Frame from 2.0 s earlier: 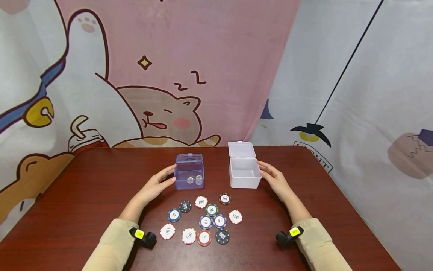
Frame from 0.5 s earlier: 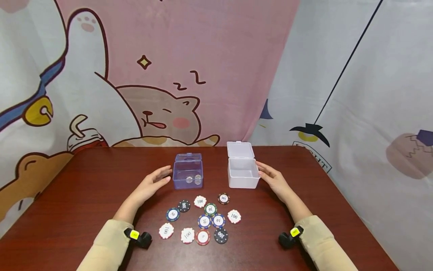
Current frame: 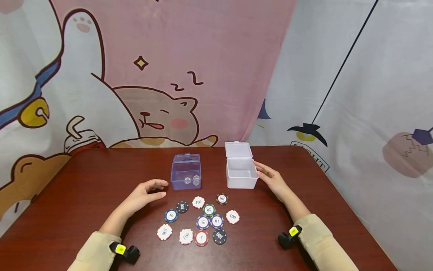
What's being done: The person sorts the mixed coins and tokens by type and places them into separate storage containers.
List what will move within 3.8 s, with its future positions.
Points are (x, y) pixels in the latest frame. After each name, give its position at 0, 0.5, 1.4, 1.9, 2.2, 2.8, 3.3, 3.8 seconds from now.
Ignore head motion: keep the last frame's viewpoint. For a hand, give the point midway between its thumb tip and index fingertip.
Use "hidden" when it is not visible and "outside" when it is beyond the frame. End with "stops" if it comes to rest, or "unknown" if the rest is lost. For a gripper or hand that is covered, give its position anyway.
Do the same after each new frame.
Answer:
left hand: (171, 189) (174, 208) (176, 219) (175, 219) (174, 219) (174, 214) (175, 211) (179, 208)

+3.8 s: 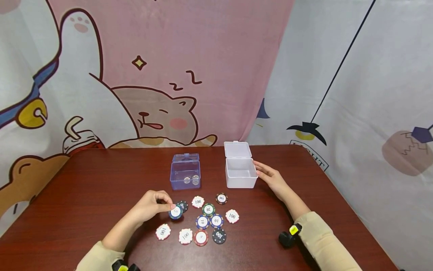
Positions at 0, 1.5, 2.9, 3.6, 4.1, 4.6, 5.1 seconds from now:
light blue 50 poker chip: (175, 212) (221, 185) (236, 167) (238, 167) (234, 169) (233, 175) hidden
left hand: (178, 208) (223, 182) (238, 165) stops

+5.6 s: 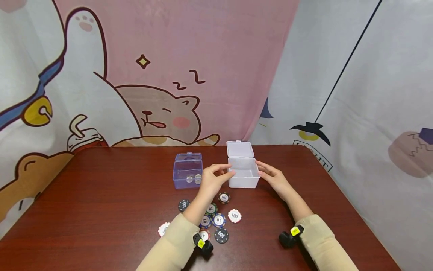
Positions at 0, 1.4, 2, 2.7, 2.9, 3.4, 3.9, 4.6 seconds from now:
dark brown poker chip: (224, 198) (224, 198) (224, 198) (224, 199) (224, 198) (226, 194) (229, 187) (234, 174)
left hand: (237, 170) (231, 194) (230, 200) (230, 201) (230, 201) (232, 196) (235, 189) (240, 176)

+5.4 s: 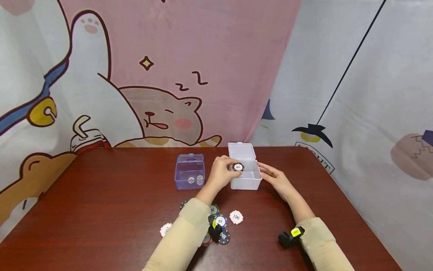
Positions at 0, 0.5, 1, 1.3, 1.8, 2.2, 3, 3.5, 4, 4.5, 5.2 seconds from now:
left hand: (244, 168) (246, 167) (246, 167) (245, 166) (245, 167) (246, 174) (248, 196) (247, 207) (245, 216) (243, 220) (242, 221)

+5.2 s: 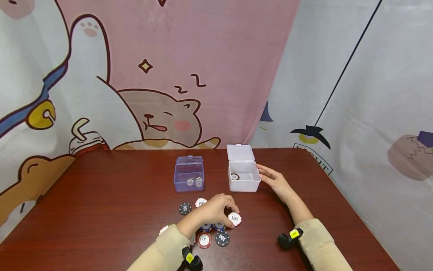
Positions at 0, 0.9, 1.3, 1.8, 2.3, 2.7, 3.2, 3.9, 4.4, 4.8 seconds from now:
white 100 poker chip: (235, 219) (236, 202) (236, 193) (234, 180) (234, 171) (235, 169) (237, 169) (237, 169) (236, 176) (236, 176)
left hand: (241, 222) (242, 204) (243, 195) (241, 181) (241, 173) (242, 169) stops

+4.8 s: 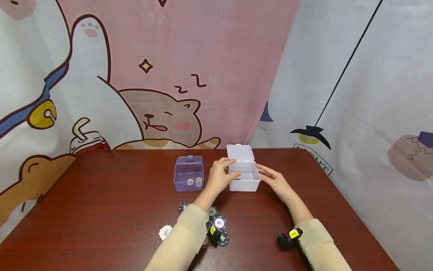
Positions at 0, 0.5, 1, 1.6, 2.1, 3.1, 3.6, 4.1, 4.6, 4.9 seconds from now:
left hand: (243, 167) (243, 170) (244, 181) (233, 190) (219, 194) (210, 202) (208, 204) (208, 205) (208, 206) (210, 203)

